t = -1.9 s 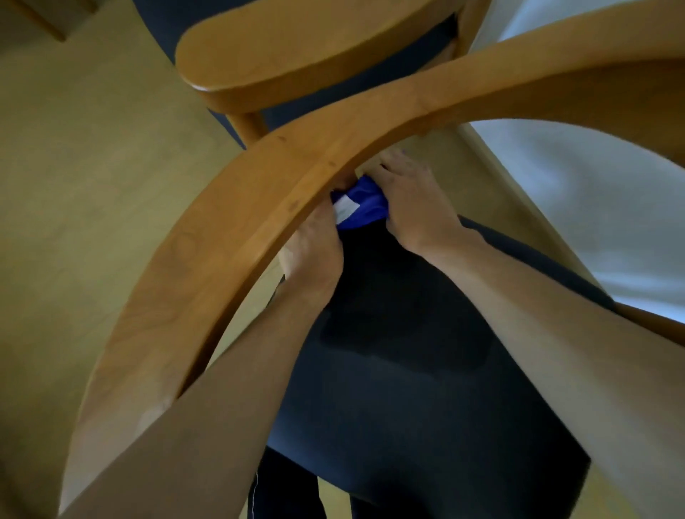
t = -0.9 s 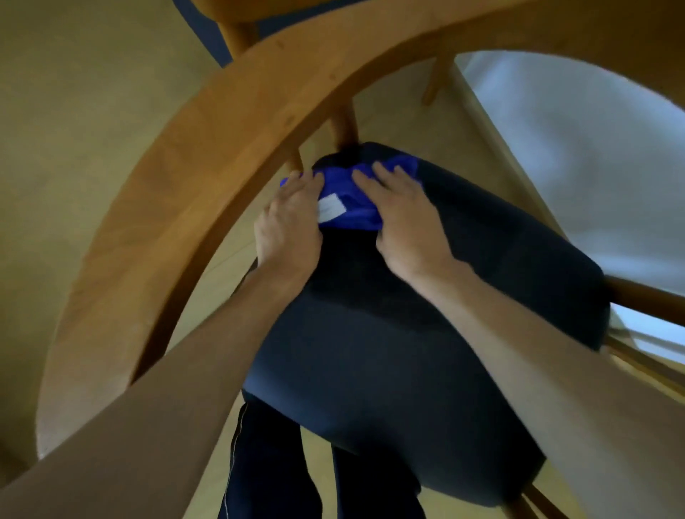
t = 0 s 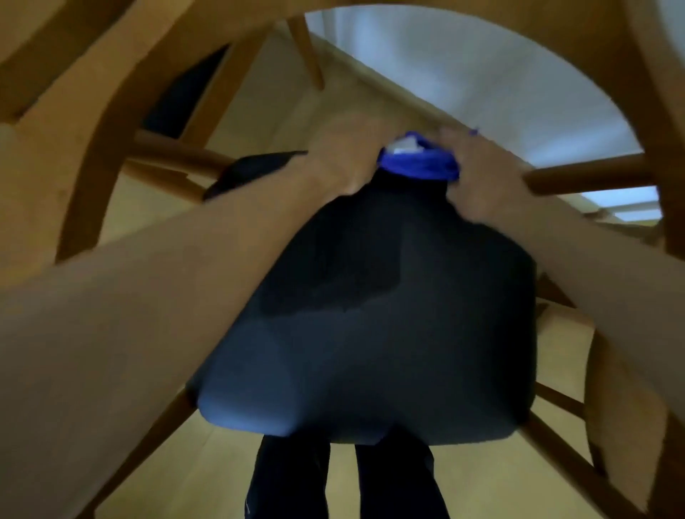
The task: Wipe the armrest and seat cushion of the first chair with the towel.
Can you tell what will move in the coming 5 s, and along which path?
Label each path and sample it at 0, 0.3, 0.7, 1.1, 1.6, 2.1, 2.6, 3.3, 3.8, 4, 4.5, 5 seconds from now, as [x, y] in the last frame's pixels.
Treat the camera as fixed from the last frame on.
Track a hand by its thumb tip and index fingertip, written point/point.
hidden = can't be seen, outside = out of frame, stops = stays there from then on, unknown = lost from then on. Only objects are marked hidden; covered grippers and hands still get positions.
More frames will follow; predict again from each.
blue towel with white tag: [418, 159] [403, 254] [422, 223] [437, 199] [467, 189] [464, 279] [537, 201] [530, 246] [444, 343] [463, 328] [470, 314] [449, 358]
left hand: [385, 144]/[401, 129] [355, 269]/[381, 240] [360, 250]/[389, 208] [384, 225]/[411, 187] [421, 198]/[445, 163] [405, 300]/[446, 270] [519, 167]/[540, 145] [481, 229]/[510, 211] [390, 357]/[427, 332] [403, 336]/[446, 305] [416, 309]/[460, 286] [395, 334]/[439, 326]
right hand: [452, 185]/[436, 135] [442, 294]/[420, 238] [458, 256]/[442, 192] [466, 237]/[459, 186] [490, 215]/[481, 170] [478, 314]/[485, 265] [545, 225]/[549, 196] [540, 279]/[558, 234] [448, 376]/[467, 327] [487, 369]/[499, 312] [470, 359]/[500, 308] [447, 397]/[469, 354]

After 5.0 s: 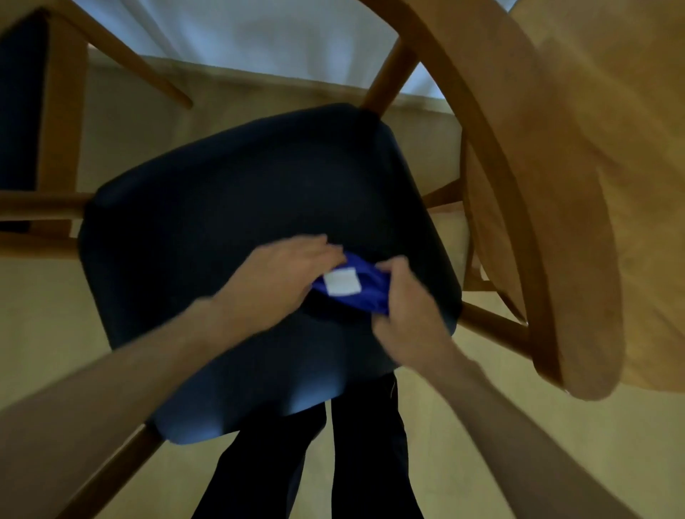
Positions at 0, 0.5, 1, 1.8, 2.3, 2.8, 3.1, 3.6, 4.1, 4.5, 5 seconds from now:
blue towel with white tag: [355, 282] [399, 277] [444, 240] [434, 309] [340, 360] [374, 314] [353, 322] [252, 325] [163, 382] [172, 224] [118, 355]
left hand: [295, 283]/[332, 259] [360, 274]/[387, 262] [441, 220]/[470, 215] [435, 279]/[470, 262] [301, 354]/[347, 329] [311, 301]/[328, 282] [229, 351]/[213, 301] [173, 402]/[139, 354] [160, 426]/[130, 381] [169, 425]/[126, 390] [169, 476]/[133, 450]
right hand: [372, 318]/[373, 272] [396, 337]/[415, 269] [435, 296]/[472, 244] [415, 355]/[451, 305] [348, 409]/[365, 355] [378, 348]/[390, 298] [346, 345]/[358, 295] [274, 342]/[258, 291] [187, 402]/[134, 362] [185, 237]/[153, 197] [145, 350]/[86, 334]

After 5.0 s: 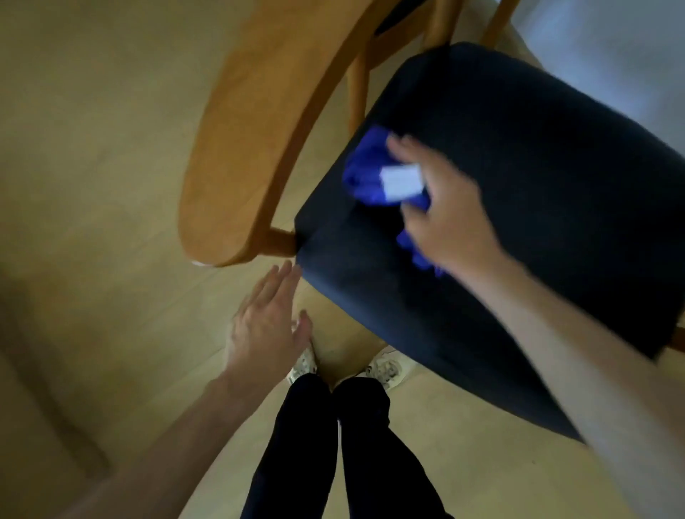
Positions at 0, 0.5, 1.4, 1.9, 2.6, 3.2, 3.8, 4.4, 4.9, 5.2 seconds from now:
blue towel with white tag: [392, 192] [368, 276] [395, 311] [376, 303] [367, 313] [467, 361] [520, 398] [517, 391] [534, 347] [405, 171]
left hand: [303, 314]/[296, 266] [273, 304]/[281, 259] [273, 325]/[273, 259] [256, 343]/[247, 281] [253, 344]/[245, 289] [302, 355]/[322, 304] [336, 375]/[359, 328] [397, 365]/[423, 324] [395, 354]/[413, 308] [335, 332]/[345, 289]
right hand: [414, 209]/[396, 153] [394, 292]/[335, 285] [428, 313]/[367, 318] [383, 337]/[356, 338] [372, 326]/[344, 342] [486, 415]/[458, 415] [518, 469]/[497, 446] [516, 449]/[495, 434] [557, 366]/[521, 335] [415, 191]/[401, 148]

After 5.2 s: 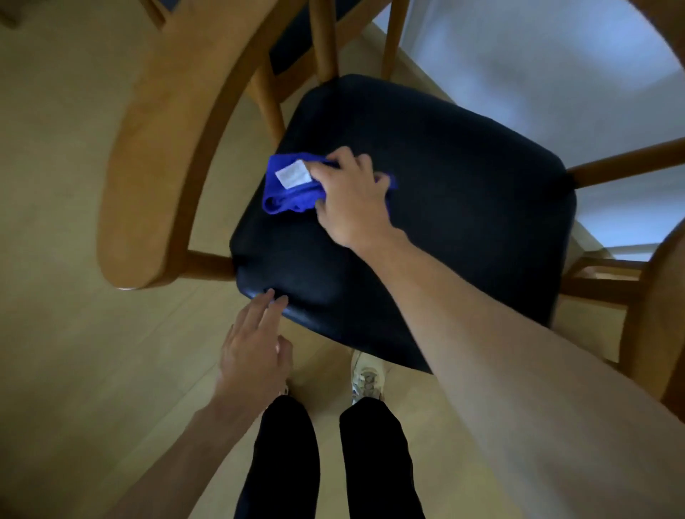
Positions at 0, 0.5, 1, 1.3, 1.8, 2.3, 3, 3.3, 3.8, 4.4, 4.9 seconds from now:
blue towel with white tag: [312, 185] [332, 321] [344, 78] [302, 176] [309, 135] [372, 105] [463, 128] [548, 141] [389, 125] [486, 138] [320, 322]
left hand: [279, 338]/[281, 297] [267, 325]/[263, 282] [276, 268]/[266, 217] [273, 243]/[263, 200] [291, 233]/[276, 189] [303, 198]/[291, 153] [343, 189]/[341, 139] [353, 197]/[352, 147] [319, 185]/[317, 134] [350, 245]/[356, 199] [294, 349]/[322, 273]
right hand: [324, 201]/[305, 167] [350, 327]/[314, 296] [344, 101]/[353, 74] [329, 196]/[296, 162] [314, 129]/[298, 112] [396, 94]/[359, 66] [489, 140]/[477, 106] [541, 135]/[566, 136] [402, 140]/[392, 107] [487, 171]/[489, 147] [347, 336]/[336, 276]

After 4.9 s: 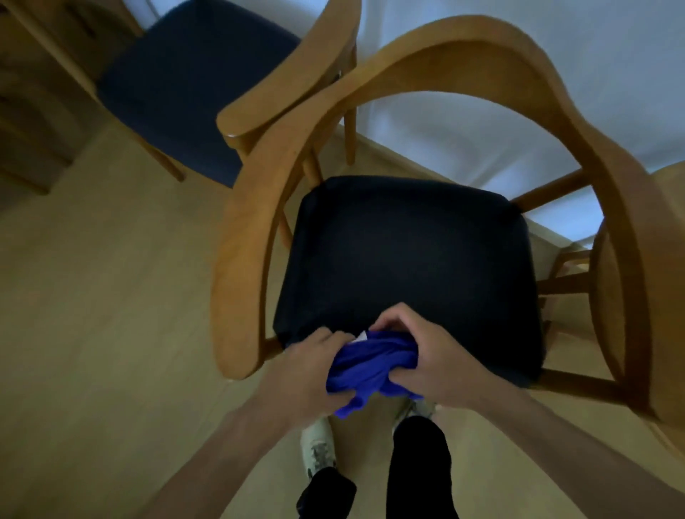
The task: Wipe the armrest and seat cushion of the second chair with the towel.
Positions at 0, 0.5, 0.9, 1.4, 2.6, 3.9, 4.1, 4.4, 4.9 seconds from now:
blue towel with white tag: [371, 368] [180, 327] [251, 267] [266, 231] [317, 138] outside outside outside outside
left hand: [358, 392]/[362, 334] [150, 301]/[164, 295] [245, 302]/[197, 256] [297, 265]/[220, 222] [292, 146]/[288, 160] outside outside outside outside
right hand: [392, 373]/[374, 334] [184, 338]/[188, 304] [276, 235]/[300, 218] [295, 244]/[295, 211] [325, 97]/[359, 101] outside outside outside outside

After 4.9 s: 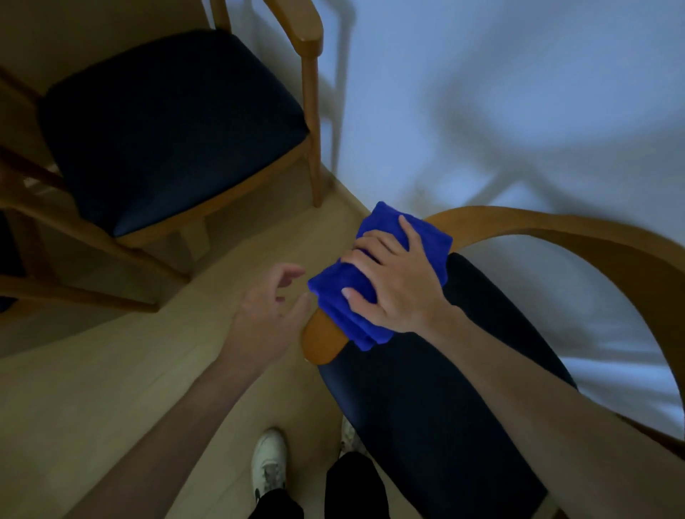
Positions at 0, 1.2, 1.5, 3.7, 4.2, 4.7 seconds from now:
blue towel with white tag: [379, 275] [387, 266] [388, 261] hidden [360, 247] [273, 287]
left hand: [308, 289]/[306, 268] [304, 304]/[301, 297] [296, 327]/[289, 313] [87, 363]/[124, 354] [170, 350]/[157, 324] [225, 335]/[196, 309]
right hand: [345, 286]/[348, 261] [374, 332]/[344, 257] [406, 314]/[344, 249] unknown

